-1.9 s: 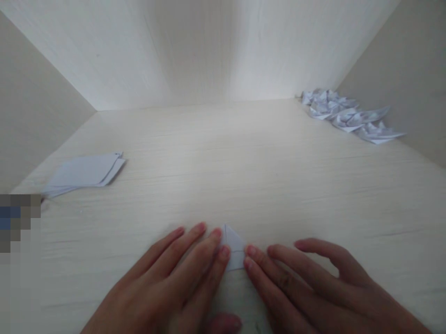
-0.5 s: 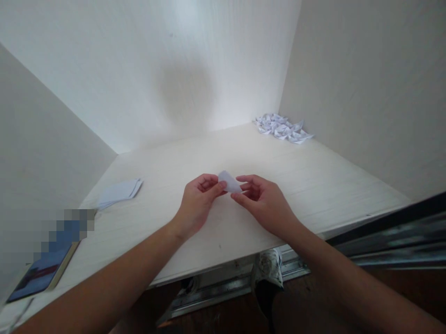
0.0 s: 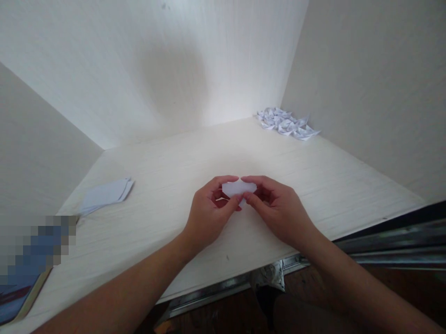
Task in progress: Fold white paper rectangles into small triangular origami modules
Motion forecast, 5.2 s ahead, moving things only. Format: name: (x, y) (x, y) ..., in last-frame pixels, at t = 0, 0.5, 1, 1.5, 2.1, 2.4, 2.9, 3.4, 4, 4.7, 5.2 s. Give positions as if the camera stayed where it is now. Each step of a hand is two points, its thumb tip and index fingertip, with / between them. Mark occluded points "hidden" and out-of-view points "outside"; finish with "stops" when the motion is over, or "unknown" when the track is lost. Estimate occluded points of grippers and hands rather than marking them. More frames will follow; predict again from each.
folded white paper piece: (239, 189) (241, 188) (244, 186) (244, 185) (244, 189) (247, 191) (248, 194) (243, 194) (246, 194) (245, 199) (242, 194)
left hand: (246, 194)/(239, 180) (248, 195)/(240, 180) (248, 193)/(235, 180) (246, 191)/(228, 174) (248, 195)/(229, 185) (249, 197)/(239, 184) (251, 199)/(247, 193) (248, 193)/(242, 186) (249, 197)/(234, 171) (247, 198)/(233, 171) (240, 193)/(227, 169)
right hand: (246, 193)/(239, 181) (249, 191)/(244, 178) (250, 190)/(250, 176) (252, 190)/(253, 177) (249, 194)/(249, 187) (248, 195)/(243, 188) (252, 195)/(248, 193) (247, 202)/(245, 196) (248, 196)/(249, 183) (246, 196)/(249, 188) (248, 193)/(255, 185)

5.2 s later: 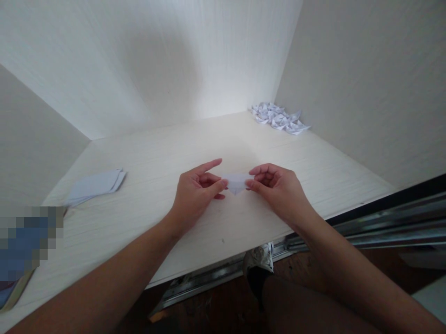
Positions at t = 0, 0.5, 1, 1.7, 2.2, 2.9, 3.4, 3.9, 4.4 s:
folded white paper piece: (237, 183) (234, 179) (237, 181) (234, 184) (233, 184) (234, 186) (233, 186) (237, 190) (240, 193)
left hand: (235, 181)/(223, 160) (225, 177)/(213, 169) (237, 188)/(236, 179) (241, 190)/(241, 178) (242, 186)/(240, 183) (244, 187)/(243, 187) (244, 188)/(247, 187) (245, 191)/(246, 191) (245, 189)/(245, 191)
right hand: (243, 182)/(249, 174) (244, 177)/(254, 177) (246, 186)/(242, 178) (244, 187)/(241, 180) (243, 184)/(243, 185) (244, 183)/(243, 189) (245, 183)/(244, 191) (246, 182)/(248, 196) (248, 184)/(253, 198)

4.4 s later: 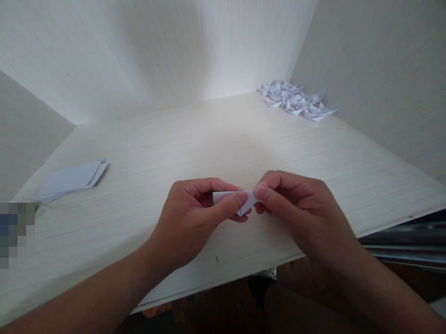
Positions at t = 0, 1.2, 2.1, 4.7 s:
folded white paper piece: (241, 200) (246, 195) (234, 203) (299, 169)
left hand: (249, 194)/(248, 198) (242, 184)/(236, 198) (243, 185)/(224, 196) outside
right hand: (254, 188)/(259, 209) (257, 183)/(264, 201) (235, 197)/(239, 194) (289, 183)/(297, 168)

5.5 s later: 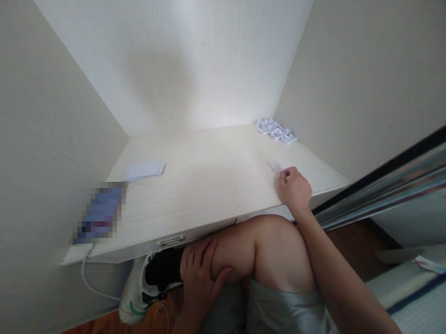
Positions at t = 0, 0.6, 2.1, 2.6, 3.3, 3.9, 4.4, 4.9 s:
folded white paper piece: (277, 168) (276, 167) (224, 153) (222, 152) (224, 150) (225, 149) (225, 152) (222, 151)
left hand: (226, 262)/(216, 239) (221, 254)/(216, 237) (224, 149)/(222, 155) (223, 147)/(217, 154) (223, 152)/(221, 151) (225, 152)/(221, 153) (224, 152)/(220, 157) (223, 148)/(218, 156)
right hand: (283, 172)/(283, 173) (282, 171)/(281, 171) (222, 153)/(223, 158) (222, 151)/(223, 159) (222, 153)/(223, 157) (222, 153)/(222, 156) (222, 157)/(224, 164) (225, 151)/(227, 155)

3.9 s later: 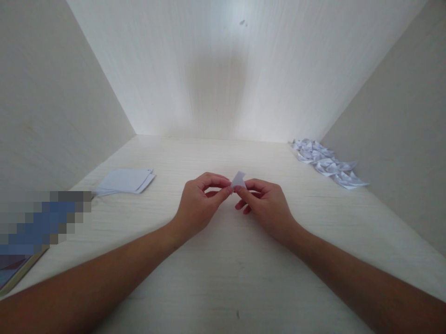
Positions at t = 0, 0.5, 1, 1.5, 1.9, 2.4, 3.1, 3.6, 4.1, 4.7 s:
folded white paper piece: (238, 181) (237, 186) (232, 183) (232, 183) (228, 182) (232, 188) (237, 196) (236, 196) (239, 197) (240, 197)
left hand: (236, 187)/(231, 186) (234, 186)/(227, 191) (234, 180)/(225, 188) (235, 184)/(230, 195) (237, 189)/(230, 193) (238, 186)/(227, 181) (241, 195)/(235, 191) (239, 193)/(235, 190) (241, 198)/(239, 194) (243, 197)/(238, 193)
right hand: (231, 187)/(231, 190) (230, 192)/(231, 204) (236, 184)/(239, 191) (236, 187)/(236, 195) (233, 190)/(234, 196) (236, 188)/(232, 184) (239, 189)/(234, 191) (235, 189)/(233, 188) (238, 192)/(240, 192) (238, 193)/(242, 192)

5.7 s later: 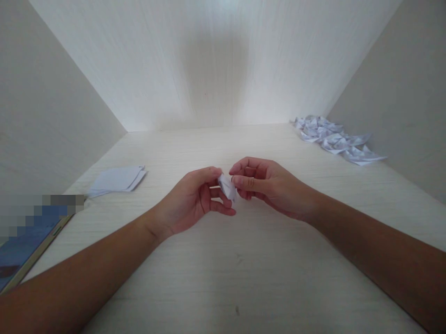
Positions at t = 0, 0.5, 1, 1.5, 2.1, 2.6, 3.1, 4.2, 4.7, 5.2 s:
folded white paper piece: (227, 187) (223, 179) (225, 178) (224, 180) (222, 181) (221, 186) (220, 186) (222, 188) (222, 190) (224, 195)
left hand: (224, 168)/(229, 182) (216, 162)/(222, 171) (225, 166)/(224, 175) (227, 171)/(223, 176) (231, 172)/(221, 180) (223, 167)/(221, 175) (224, 167)/(223, 178) (228, 173)/(228, 182) (231, 177)/(233, 185) (232, 181)/(234, 186)
right hand: (229, 182)/(232, 178) (233, 191)/(230, 176) (229, 192)/(228, 178) (233, 186)/(228, 175) (231, 195)/(224, 180) (230, 192)/(225, 187) (236, 195)/(228, 205) (243, 192)/(233, 205) (235, 198)/(234, 209) (231, 201)/(241, 210)

